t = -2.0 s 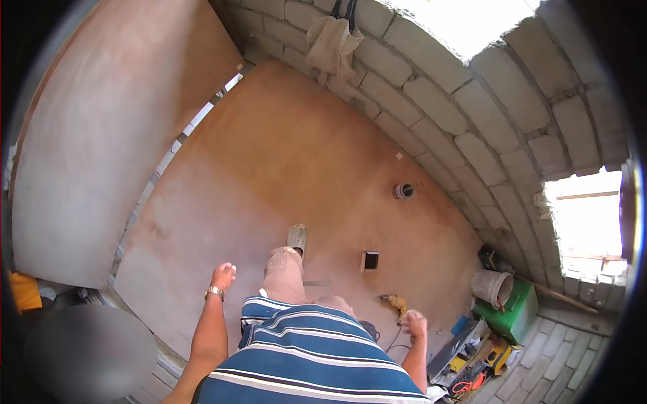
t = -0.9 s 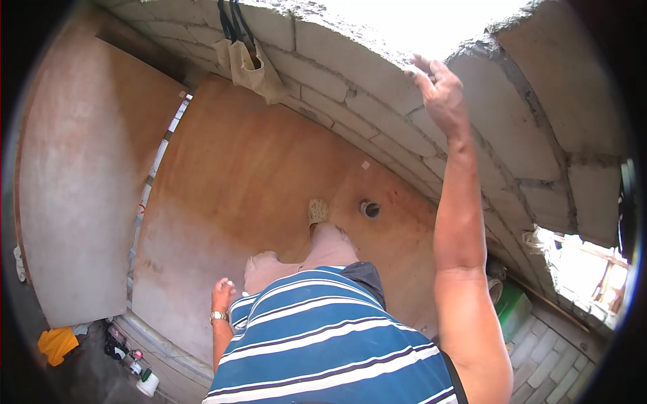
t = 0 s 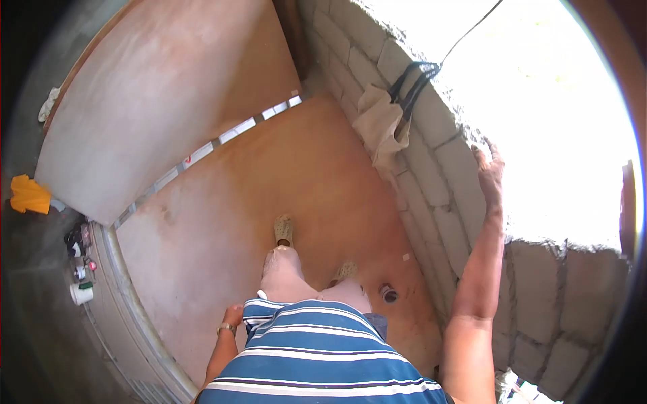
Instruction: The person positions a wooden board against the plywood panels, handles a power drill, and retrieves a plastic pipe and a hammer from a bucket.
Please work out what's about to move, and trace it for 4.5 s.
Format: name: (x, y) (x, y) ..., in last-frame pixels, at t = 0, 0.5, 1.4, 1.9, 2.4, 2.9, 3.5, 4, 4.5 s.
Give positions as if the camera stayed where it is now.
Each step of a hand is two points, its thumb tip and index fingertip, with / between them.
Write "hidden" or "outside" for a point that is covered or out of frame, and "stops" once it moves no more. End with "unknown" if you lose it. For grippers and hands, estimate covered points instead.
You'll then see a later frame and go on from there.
left hand: (242, 305)/(243, 308) (184, 177)/(184, 178) outside outside (364, 3)/(363, 1) outside outside (365, 1)/outside (358, 2)/(361, 0)
right hand: (474, 148)/(481, 141) (465, 124)/(483, 134) (467, 116)/(474, 129) (467, 110)/(473, 127) (462, 109)/(463, 117) (455, 77)/(459, 96) (454, 79)/(459, 97) (456, 86)/(459, 103) (459, 97)/(465, 105)

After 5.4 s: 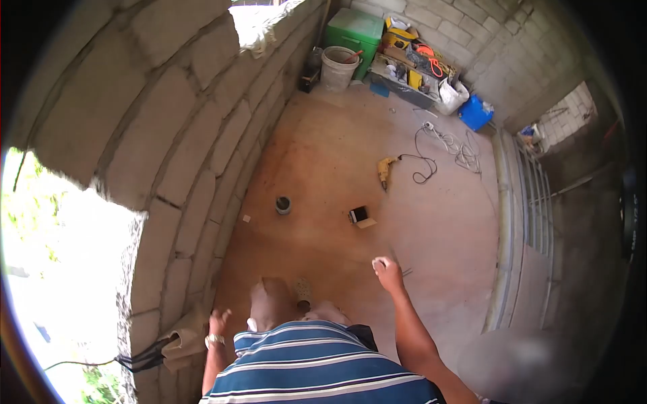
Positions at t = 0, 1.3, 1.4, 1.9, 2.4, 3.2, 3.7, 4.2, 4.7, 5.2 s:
long wooden board: (325, 18) (325, 18) (325, 18) (325, 18) (323, 1) outside outside outside (492, 44) (512, 155)
left hand: (230, 313)/(223, 315) (329, 47)/(325, 49) (336, 31)/(334, 31) outside outside outside outside unknown
right hand: (376, 262)/(376, 263) (426, 118)/(428, 120) (431, 99)/(431, 100) (400, 37)/(399, 39) (389, 34)/(390, 38) (395, 51)/(396, 55) (382, 86)/(383, 88) unknown

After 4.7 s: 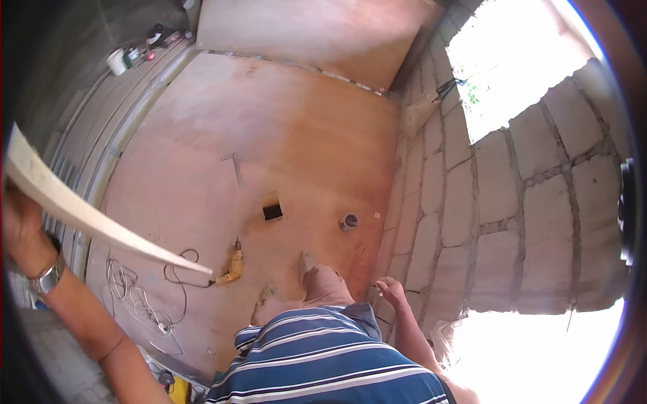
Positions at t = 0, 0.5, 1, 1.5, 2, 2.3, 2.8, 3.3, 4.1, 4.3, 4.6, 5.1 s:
long wooden board: (86, 217) (320, 20) (364, 22) (371, 5) (393, 1) outside outside outside outside stops
right hand: (378, 283)/(377, 284) (394, 265)/(392, 269) (409, 217)/(406, 220) (402, 157)/(401, 163) (409, 75)/(410, 80) outside outside outside (397, 5)/(399, 6) (393, 4)/(397, 5) stops

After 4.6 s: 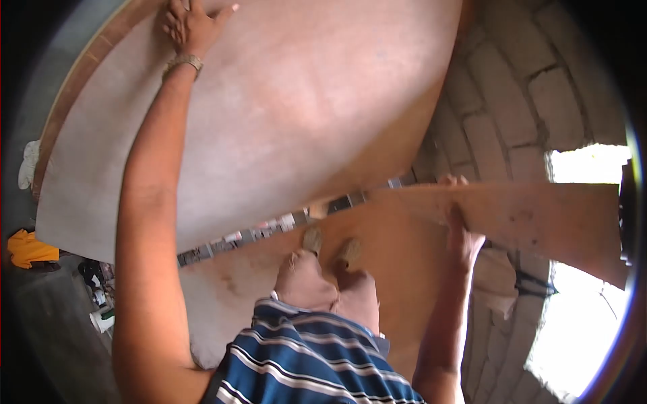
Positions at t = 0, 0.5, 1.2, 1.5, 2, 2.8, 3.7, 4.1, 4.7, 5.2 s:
long wooden board: (490, 212) (497, 209) (477, 283) (497, 282) (474, 115) (304, 84) (539, 154) (554, 200) (547, 188) (502, 3)
left hand: (233, 10)/outside (231, 8)/outside (223, 3)/outside outside outside outside outside stops
right hand: (452, 204)/(458, 181) (457, 206)/(463, 184) (485, 304)/(493, 279) (495, 281)/(504, 262) (445, 113)/(451, 108) (258, 53)/(277, 31) unknown

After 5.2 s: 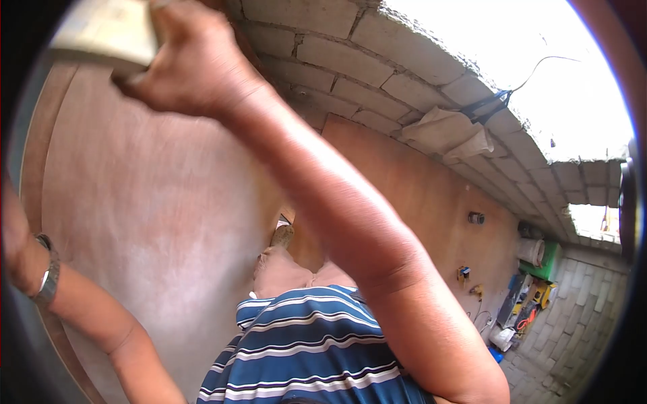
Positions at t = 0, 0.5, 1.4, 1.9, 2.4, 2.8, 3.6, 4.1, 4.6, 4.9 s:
long wooden board: (111, 35) (265, 111) (161, 128) (267, 86) (366, 103) (316, 119) (250, 150) (277, 143) (158, 123) (139, 126)
right hand: (127, 71)/(159, 11) (124, 135)/(134, 64) (362, 257)/(374, 245) (379, 258)/(384, 254) (399, 279)/(401, 278) (398, 278)/(400, 277) (374, 217)/(376, 208) (361, 168)/(364, 122) (238, 168)/(249, 99) (204, 159)/(216, 113)

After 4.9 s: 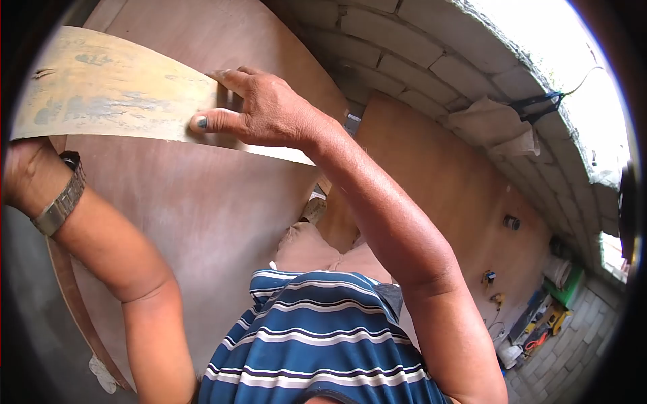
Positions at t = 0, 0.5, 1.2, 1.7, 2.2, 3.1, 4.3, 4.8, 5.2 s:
long wooden board: (142, 96) (164, 117) (175, 111) (187, 113) (240, 119) (323, 159) hidden hidden hidden
right hand: (198, 129)/(224, 79) (366, 146)/(376, 126) (382, 203)/(389, 197) (396, 233)/(403, 230) (414, 256)/(419, 256) (447, 308)/(446, 310) (357, 331)/(348, 328) (371, 389)/(363, 384) (367, 382)/(365, 379)

